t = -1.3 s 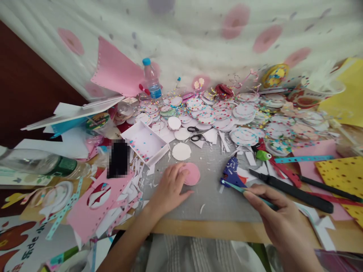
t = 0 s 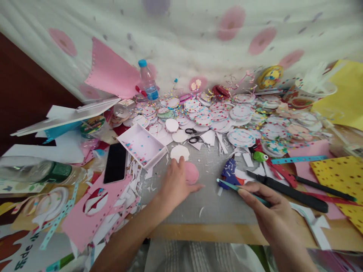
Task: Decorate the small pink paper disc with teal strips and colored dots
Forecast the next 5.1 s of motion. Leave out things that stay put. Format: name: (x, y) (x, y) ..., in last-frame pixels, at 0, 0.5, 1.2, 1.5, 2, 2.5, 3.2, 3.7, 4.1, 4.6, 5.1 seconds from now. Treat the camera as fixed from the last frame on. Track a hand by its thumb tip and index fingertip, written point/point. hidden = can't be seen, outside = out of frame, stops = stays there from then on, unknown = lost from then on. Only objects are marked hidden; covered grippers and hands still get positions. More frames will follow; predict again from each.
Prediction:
teal tweezers: (243, 192) (237, 190) (199, 215) (191, 229) (192, 234) (191, 234) (190, 235) (190, 235) (190, 235) (191, 235) (189, 232)
left hand: (201, 186)/(184, 159) (196, 179)/(185, 164) (189, 193)/(192, 209) (188, 206)/(191, 223) (192, 216)/(194, 232) (192, 218)/(194, 234) (191, 218)/(194, 234) (191, 218)/(192, 234) (191, 217)/(191, 235) (191, 218)/(190, 234) (192, 214)/(189, 228)
right hand: (241, 191)/(243, 192) (233, 190)/(234, 191) (198, 216)/(191, 207) (201, 197)/(195, 199) (193, 200)/(195, 211) (194, 201)/(194, 212) (193, 201)/(195, 213) (192, 202)/(196, 213) (193, 199)/(197, 207) stops

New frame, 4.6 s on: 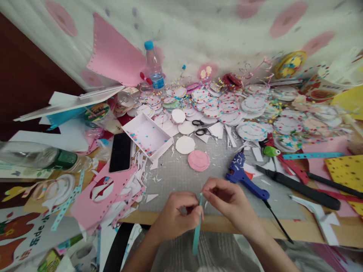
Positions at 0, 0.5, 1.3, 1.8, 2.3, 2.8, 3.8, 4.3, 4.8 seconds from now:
teal tweezers: (198, 225) (196, 222) (196, 177) (194, 178) (196, 176) (185, 180) (194, 183) stops
blue hot glue gun: (239, 172) (239, 172) (239, 172) (239, 172) (238, 171) (259, 175) (239, 172) (234, 174) (234, 175)
left hand: (198, 209)/(197, 224) (200, 205)/(196, 218) (193, 183)/(196, 187) (194, 183)/(198, 185) (194, 181)/(201, 177) (190, 179)/(194, 183) (199, 181)/(198, 194) stops
right hand: (202, 192)/(206, 198) (201, 192)/(205, 199) (202, 167)/(204, 171) (207, 165)/(205, 168) (237, 182)/(243, 170) (267, 192)/(261, 173) (229, 179)/(234, 180) (227, 180)/(229, 172) (227, 182)/(229, 174)

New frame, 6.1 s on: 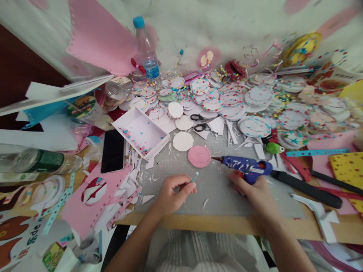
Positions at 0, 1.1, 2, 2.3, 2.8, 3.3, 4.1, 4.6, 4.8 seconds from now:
teal tweezers: (190, 184) hidden (185, 181) (186, 181) (188, 179) (187, 179) (189, 176) stops
blue hot glue gun: (246, 166) (249, 158) (237, 154) stops
left hand: (195, 183)/(194, 195) (190, 174)/(189, 178) (191, 179)/(184, 185) (193, 178)/(186, 187) (195, 175)/(187, 184) (193, 176)/(186, 185) (195, 174)/(189, 182) stops
right hand: (228, 173)/(238, 183) (232, 161)/(233, 169) (225, 156)/(217, 159) stops

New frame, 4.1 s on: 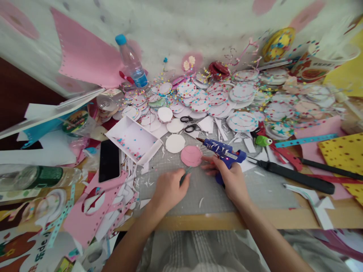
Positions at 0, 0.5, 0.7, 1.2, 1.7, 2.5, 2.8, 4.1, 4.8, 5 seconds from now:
teal tweezers: (183, 178) (184, 178) (184, 178) (183, 178) (183, 179) (184, 178) (184, 178) (127, 180) (140, 165) (143, 161)
blue hot glue gun: (223, 152) (223, 152) (224, 152) (223, 152) (223, 153) (223, 153) (223, 153) (247, 167) stops
white box tray of colored dots: (133, 140) (133, 140) (133, 140) (133, 140) (133, 140) (133, 140) (133, 140) (133, 140) (135, 148) (137, 149)
left hand: (188, 175)/(183, 183) (188, 176)/(183, 183) (188, 175)/(183, 183) (188, 175)/(183, 182) (187, 175)/(182, 183) (188, 176)/(183, 182) (188, 175)/(183, 182) (134, 179)/(138, 173) (135, 160)/(139, 161) (136, 155)/(139, 155)
right hand: (212, 155)/(206, 159) (211, 155)/(206, 158) (211, 155)/(206, 158) (211, 155)/(206, 159) (210, 155)/(205, 158) (211, 155)/(206, 158) (210, 156)/(205, 159) (228, 166)/(221, 170) (228, 168)/(228, 175) (228, 168)/(228, 175)

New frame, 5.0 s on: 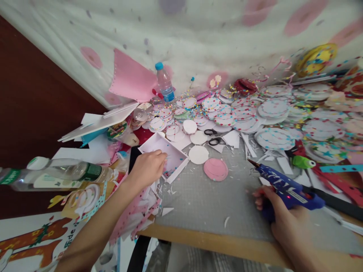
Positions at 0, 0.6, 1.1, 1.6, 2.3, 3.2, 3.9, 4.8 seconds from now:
teal tweezers: (170, 167) (175, 159) (173, 168) (168, 181) (222, 188) (222, 188) (217, 189) (217, 189)
blue hot glue gun: (286, 189) (288, 189) (288, 189) (301, 185) (251, 169) (252, 166) (251, 167) (248, 169)
left hand: (164, 161)/(166, 162) (167, 162)/(170, 165) (167, 158)/(169, 163) (177, 182)/(180, 186) (224, 192)/(226, 198) (226, 190)/(230, 196) (224, 190)/(228, 193) (222, 189)/(225, 195)
right hand: (261, 186)/(261, 194) (263, 185)/(260, 195) (264, 186)/(260, 196) (272, 185)/(271, 191) (237, 182)/(237, 181) (236, 179)/(238, 178) (236, 180)/(238, 178) (234, 181)/(235, 181)

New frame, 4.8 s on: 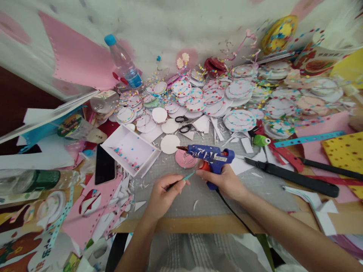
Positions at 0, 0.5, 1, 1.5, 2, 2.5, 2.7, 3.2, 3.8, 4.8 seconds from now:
teal tweezers: (181, 180) (164, 176) (164, 174) (165, 174) (164, 175) (165, 175) (165, 175) (165, 175) (166, 176) (182, 173)
blue hot glue gun: (210, 156) (214, 150) (209, 158) (206, 158) (206, 159) (206, 159) (206, 159) (207, 160) (217, 147) (212, 151)
left hand: (185, 180)/(190, 185) (171, 173)/(175, 174) (168, 173)/(173, 172) (167, 173)/(173, 172) (168, 173)/(173, 173) (168, 173)/(173, 172) (168, 173)/(173, 173) (168, 173)/(174, 174) (169, 174)/(175, 174) (176, 181)/(181, 172)
right hand: (197, 171)/(200, 170) (204, 165)/(206, 167) (201, 171)/(205, 170) (202, 170)/(204, 169) (201, 170)/(203, 168) (203, 170)/(204, 168) (202, 170)/(203, 167) (203, 170)/(204, 169) (207, 156)/(209, 158) (202, 157)/(203, 164)

